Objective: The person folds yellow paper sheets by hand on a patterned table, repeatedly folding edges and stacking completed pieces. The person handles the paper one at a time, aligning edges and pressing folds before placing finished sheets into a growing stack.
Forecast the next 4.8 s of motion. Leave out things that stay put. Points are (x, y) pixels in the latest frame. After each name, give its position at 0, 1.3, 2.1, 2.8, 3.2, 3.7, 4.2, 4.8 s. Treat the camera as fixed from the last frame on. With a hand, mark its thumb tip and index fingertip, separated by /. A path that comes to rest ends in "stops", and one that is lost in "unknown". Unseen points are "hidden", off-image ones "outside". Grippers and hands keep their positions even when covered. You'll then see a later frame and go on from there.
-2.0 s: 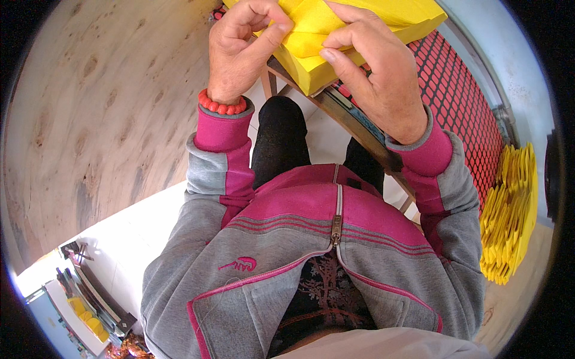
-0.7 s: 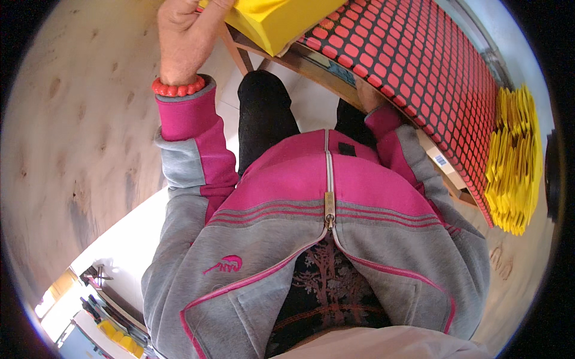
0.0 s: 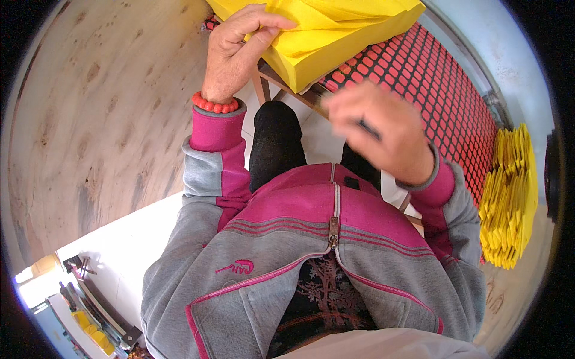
thin bunch of yellow paper sheets: (323, 13) (295, 17) stops
left hand: (267, 31)/(283, 27) (265, 31)/(263, 26) (258, 44)/(270, 33) (262, 32)/(260, 24) (266, 42)/(270, 36) (264, 32)/(264, 27) (255, 46)/(270, 33) (255, 50)/(273, 35)
right hand: (339, 131)/(337, 122) (312, 48)/(312, 35) (310, 48)/(316, 36) (310, 49)/(317, 38) (310, 49)/(318, 36) (308, 49)/(311, 34) (309, 46)/(314, 36) (310, 49)/(319, 39)

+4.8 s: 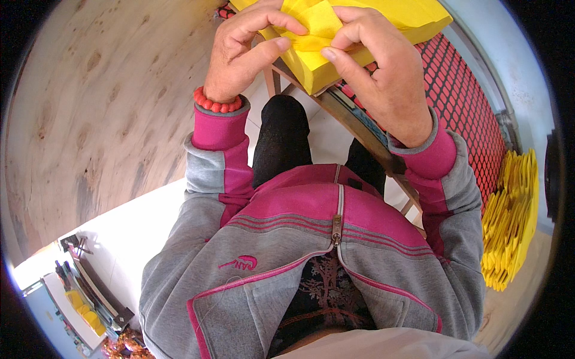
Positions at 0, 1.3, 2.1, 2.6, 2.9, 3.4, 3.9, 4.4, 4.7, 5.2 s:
thin bunch of yellow paper sheets: (320, 20) (314, 19) (328, 21) (311, 50) (315, 42) (348, 21) (338, 11) (340, 9) (340, 8) (334, 7)
left hand: (271, 46)/(291, 32) (290, 37)/(288, 35) (284, 36)/(288, 26) (284, 13)/(280, 14) (283, 13)/(275, 12) (291, 34)/(303, 32) (287, 32)/(303, 29) (282, 25)/(304, 25) (281, 26)/(301, 24) (283, 45)/(295, 30)
right hand: (332, 53)/(344, 44) (332, 50)/(342, 38) (354, 39)/(361, 25) (358, 132)/(361, 126) (375, 120)/(384, 112) (349, 162)/(352, 155) (336, 66)/(327, 49) (333, 65)/(324, 52) (325, 57)/(327, 46) (329, 53)/(331, 44)

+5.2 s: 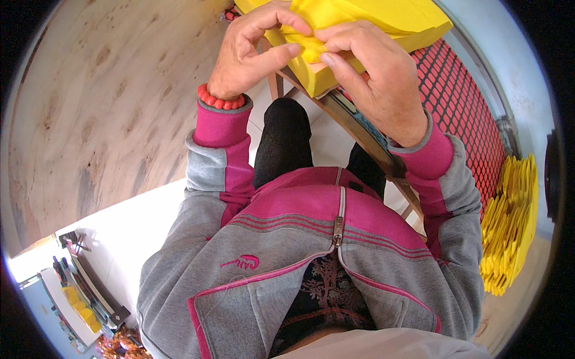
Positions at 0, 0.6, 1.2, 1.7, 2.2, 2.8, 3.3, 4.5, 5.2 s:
thin bunch of yellow paper sheets: (337, 13) (339, 13) (363, 8) (340, 11) (343, 11) (342, 12) (338, 11) (340, 7) outside
left hand: (287, 48)/(299, 34) (302, 35)/(295, 18) (314, 39)/(323, 20) (293, 14)/(283, 5) (290, 24)/(304, 20) (281, 30)/(301, 26) (274, 29)/(294, 23) (305, 28)/(293, 14) (300, 9)/outside
right hand: (331, 57)/(333, 47) (379, 25)/(385, 7) (426, 13)/(430, 6) (344, 64)/(340, 48) (334, 58)/(336, 46) (327, 59)/(323, 48) (325, 60)/(334, 52) (402, 20)/(410, 10) (416, 70)/(397, 74)

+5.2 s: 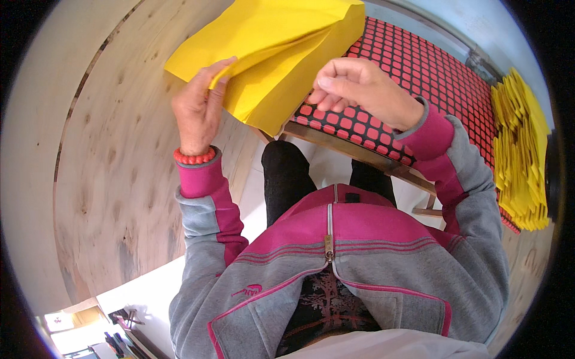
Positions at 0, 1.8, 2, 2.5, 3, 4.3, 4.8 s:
thin bunch of yellow paper sheets: (265, 29) (420, 112) (417, 113) (418, 112) (421, 112) (430, 116) (434, 117)
left hand: (224, 79)/(227, 65) (419, 100)/(417, 64) (421, 101)/(418, 64) (426, 109)/(431, 85) (416, 116)/(423, 88) stops
right hand: (320, 77)/(316, 87) (454, 87)/(451, 91) (451, 72)/(450, 75) (455, 73)/(453, 75) (453, 88)/(452, 84) (466, 130)/(469, 127) (463, 89)/(463, 94)

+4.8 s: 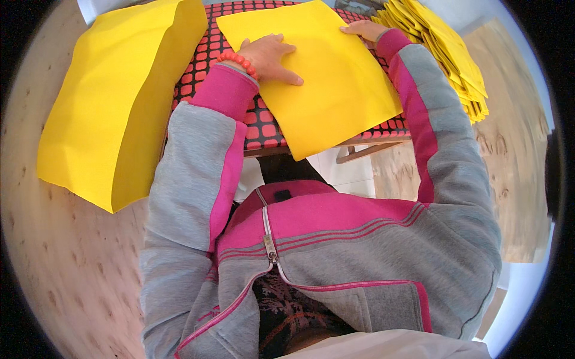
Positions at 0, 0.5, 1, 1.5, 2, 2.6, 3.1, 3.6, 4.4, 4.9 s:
thin bunch of yellow paper sheets: (316, 74) (321, 71) (322, 71) (322, 71) (322, 71) (327, 64) (323, 58) (303, 52) (318, 85) (310, 75)
left hand: (298, 83)/(289, 48) (300, 84)/(289, 48) (297, 82)/(286, 48) (294, 81)/(283, 46) (293, 79)/(282, 47) (288, 76)/(277, 48) (285, 68)/(273, 41) (288, 74)/(271, 42) (282, 116)/(282, 115) (229, 104)/(231, 95)
right hand: (339, 33)/(341, 37) (339, 24)/(340, 29) (334, 20)/(330, 24) (346, 27)/(347, 32) (350, 34)/(352, 39) (344, 33)/(350, 31) (344, 29)/(351, 28) (348, 51)/(343, 48) (330, 149)/(333, 123) (384, 106)/(378, 93)

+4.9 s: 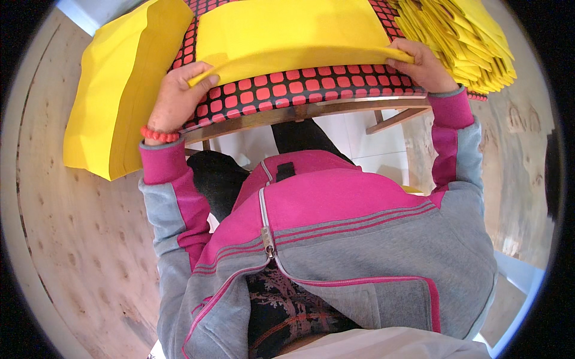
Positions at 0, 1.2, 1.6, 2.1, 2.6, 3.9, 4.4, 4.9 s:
left hand: (215, 78)/(218, 70) (202, 52)/(194, 52) (199, 57)/(189, 53) (323, 71)/(314, 34) (319, 76)/(308, 38) (316, 73)/(307, 37) (309, 97)/(295, 49) (261, 86)/(243, 52)
right hand: (388, 62)/(380, 49) (378, 34)/(382, 21) (376, 34)/(382, 21) (377, 33)/(381, 21) (379, 33)/(382, 23) (364, 68)/(386, 45) (335, 72)/(334, 45) (310, 72)/(311, 45)

